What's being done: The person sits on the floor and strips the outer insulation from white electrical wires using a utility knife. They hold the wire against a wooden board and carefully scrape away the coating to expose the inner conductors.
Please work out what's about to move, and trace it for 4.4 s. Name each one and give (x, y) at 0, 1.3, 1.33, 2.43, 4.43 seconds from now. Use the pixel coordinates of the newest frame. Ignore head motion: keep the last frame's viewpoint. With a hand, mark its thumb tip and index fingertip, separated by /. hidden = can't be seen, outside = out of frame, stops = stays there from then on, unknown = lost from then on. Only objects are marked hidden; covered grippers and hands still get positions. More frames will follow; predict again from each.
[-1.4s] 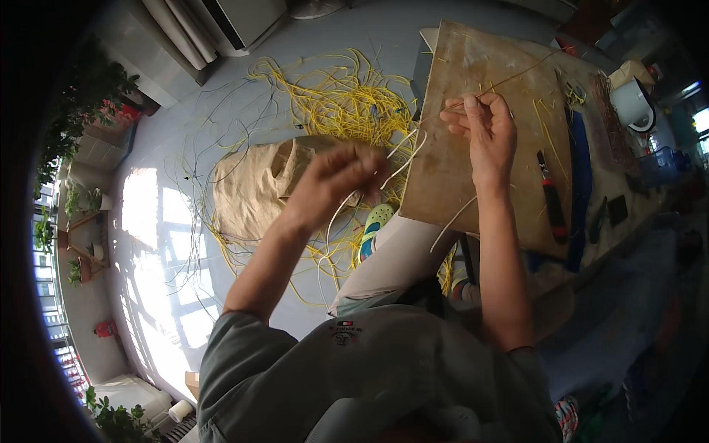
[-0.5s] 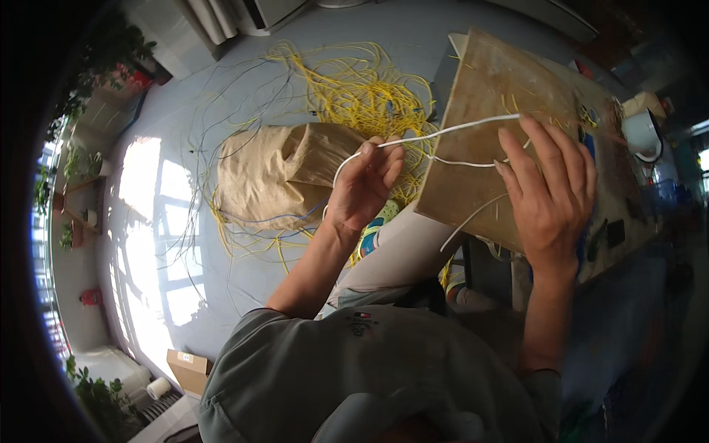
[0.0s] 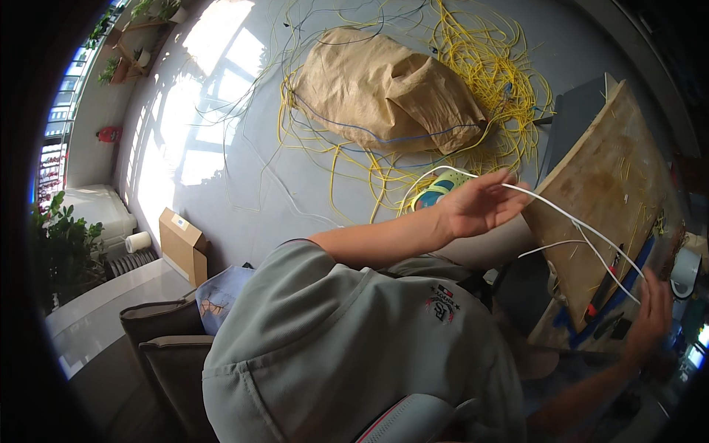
long white electrical wire: (571, 218) (692, 251) (694, 244) (634, 226) (578, 199)
right hand: (649, 288)/(652, 272) (585, 378)/(597, 368) (585, 383)/(596, 373) (565, 420)/(573, 412) outside

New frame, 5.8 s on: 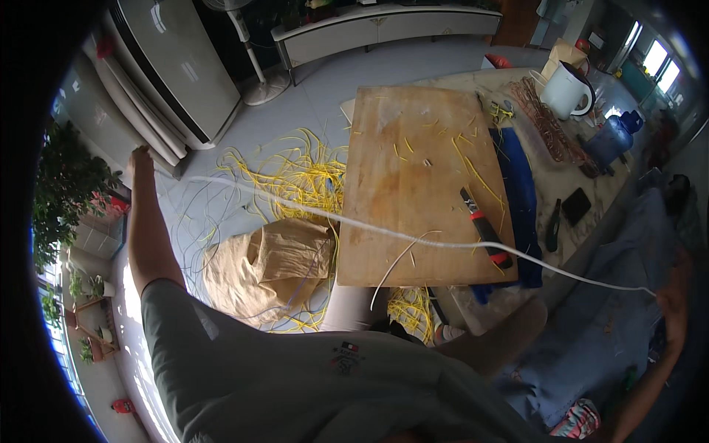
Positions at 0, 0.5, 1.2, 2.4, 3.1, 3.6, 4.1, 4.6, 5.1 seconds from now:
long white electrical wire: (377, 229) (436, 78) (428, 79) (412, 191) (404, 198) (398, 190) (390, 195) (398, 216) (390, 225)
left hand: (134, 147)/(134, 148) (324, 1)/(327, 1) (348, 124)/(349, 119) (415, 256)/(418, 249) (408, 210)/(422, 214) (404, 209)/(414, 219) (400, 208)/(408, 207) (380, 189)/(377, 182) (415, 289)/(414, 282)
right hand: (658, 293)/(657, 291) (601, 392)/(602, 390) (578, 210)/(567, 204) (438, 255)/(433, 240) (442, 282)/(436, 268) (451, 280)/(439, 271) (434, 287)/(425, 275) (425, 273)/(420, 272) (421, 291)/(420, 276)

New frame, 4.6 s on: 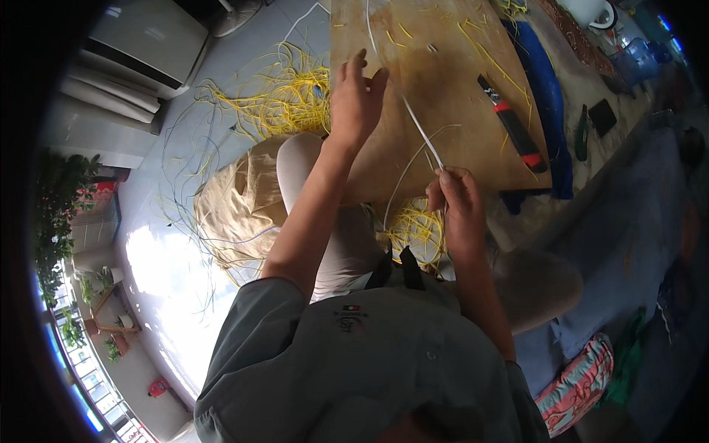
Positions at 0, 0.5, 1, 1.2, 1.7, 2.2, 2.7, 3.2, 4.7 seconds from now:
long white electrical wire: (405, 103) (396, 115) (388, 120) (396, 107) (393, 99) (383, 103) (374, 128) (374, 128) (369, 136)
red and black utility knife: (511, 123) (511, 123) (511, 123) (511, 123) (511, 123) (508, 113) (495, 115) (419, 176) (416, 172)
left hand: (380, 72)/(374, 67) (433, 195)/(431, 185) (427, 187)/(426, 194) (436, 191)/(435, 205) (429, 186)/(434, 191) (412, 201)/(417, 194) (410, 210)/(420, 209) (411, 206)/(420, 209) (407, 199)/(419, 219)
right hand: (446, 174)/(438, 172) (440, 196)/(439, 178) (445, 172)/(434, 158) (448, 120)/(439, 111) (467, 153)/(464, 138) (521, 143)/(531, 124) (510, 144)/(503, 115) (444, 184)/(421, 166) (424, 180)/(409, 166)

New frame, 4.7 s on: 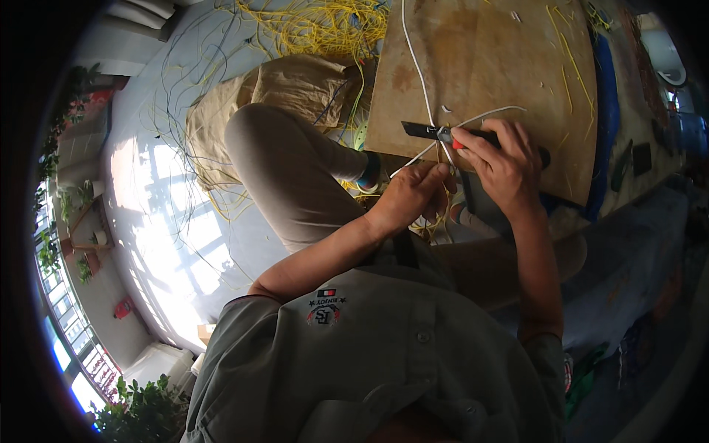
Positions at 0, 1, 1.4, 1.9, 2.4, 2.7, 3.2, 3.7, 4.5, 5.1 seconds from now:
long white electrical wire: (422, 80) (421, 77) (430, 84) (433, 82) (436, 86) (436, 86) (435, 88) (434, 84) (445, 69) (447, 84)
red and black utility knife: (463, 138) (460, 130) (473, 81) (476, 151) (477, 152) (476, 148) (472, 145) (466, 115) (469, 53) (488, 144)
left hand: (445, 165)/(450, 191) (443, 159)/(453, 186) (457, 174)/(463, 193) (454, 166)/(467, 185) (456, 166)/(463, 187) (456, 167)/(464, 188) (454, 166)/(463, 187) (454, 165)/(462, 186) (467, 184)/(471, 208) (481, 215)/(480, 222)
right hand: (470, 150)/(461, 130) (462, 137)/(455, 119) (475, 91)/(470, 75) (478, 161)/(474, 141) (483, 163)/(475, 143) (480, 158)/(473, 138) (476, 156)/(471, 136) (469, 125)/(464, 106) (466, 66)/(467, 51) (497, 157)/(483, 139)

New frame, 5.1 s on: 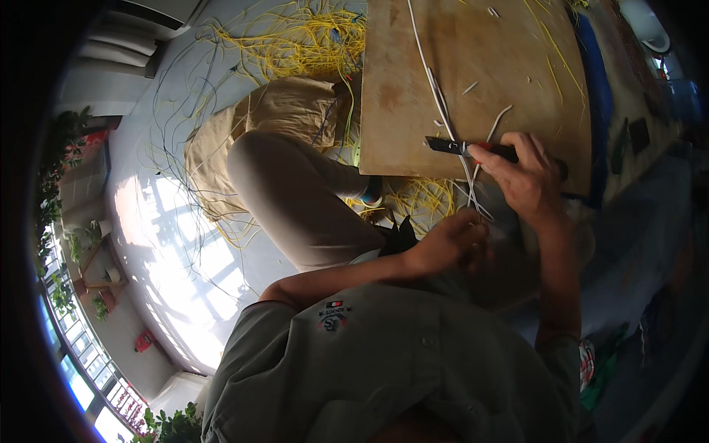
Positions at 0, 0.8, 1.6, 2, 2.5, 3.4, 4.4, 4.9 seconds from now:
long white electrical wire: (435, 94) (437, 107) (436, 106) (428, 74) (427, 68) (437, 80) (435, 90) (437, 94)
red and black utility knife: (483, 153) (485, 156) (474, 137) (461, 101) (456, 95) (471, 121) (475, 136) (474, 134)
left hand: (485, 223)/(484, 229) (473, 192)/(478, 208) (473, 194)/(477, 212) (472, 190)/(476, 208) (473, 189)/(482, 207) (485, 213)/(493, 225) (485, 203)/(490, 210) (484, 204)/(484, 214)
right hand: (494, 162)/(478, 147) (484, 165)/(484, 152) (470, 143)/(473, 132) (454, 105)/(457, 95) (451, 100)/(454, 88) (466, 126)/(467, 113) (466, 143)/(470, 131) (468, 139)/(469, 128)

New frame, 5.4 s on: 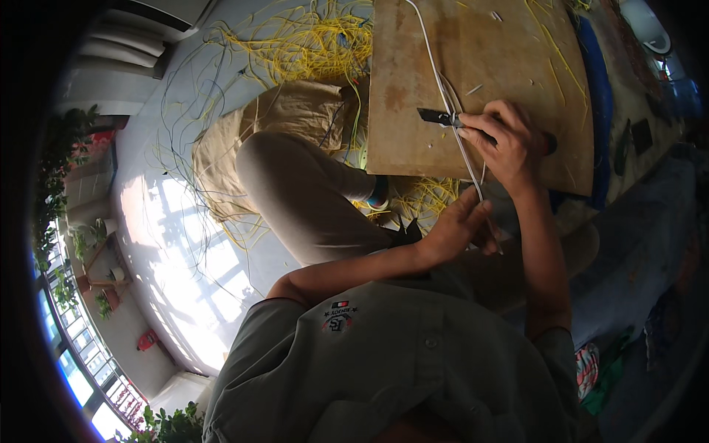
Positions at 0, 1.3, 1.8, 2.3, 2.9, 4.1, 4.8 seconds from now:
long white electrical wire: (442, 93) (449, 104) (449, 111) (449, 113) (449, 112) (451, 120) (451, 121)
red and black utility knife: (472, 124) (485, 160) (490, 162) (483, 155) (488, 153) (489, 174) (482, 162)
left hand: (487, 201)/(487, 212) (476, 184)/(490, 202) (473, 184)/(485, 203) stops
right hand: (466, 130)/(469, 120) (482, 166)/(483, 154) (488, 168)/(488, 157) (480, 162)/(482, 149) (486, 160)/(489, 148) (489, 180)/(489, 168) (483, 168)/(483, 155)

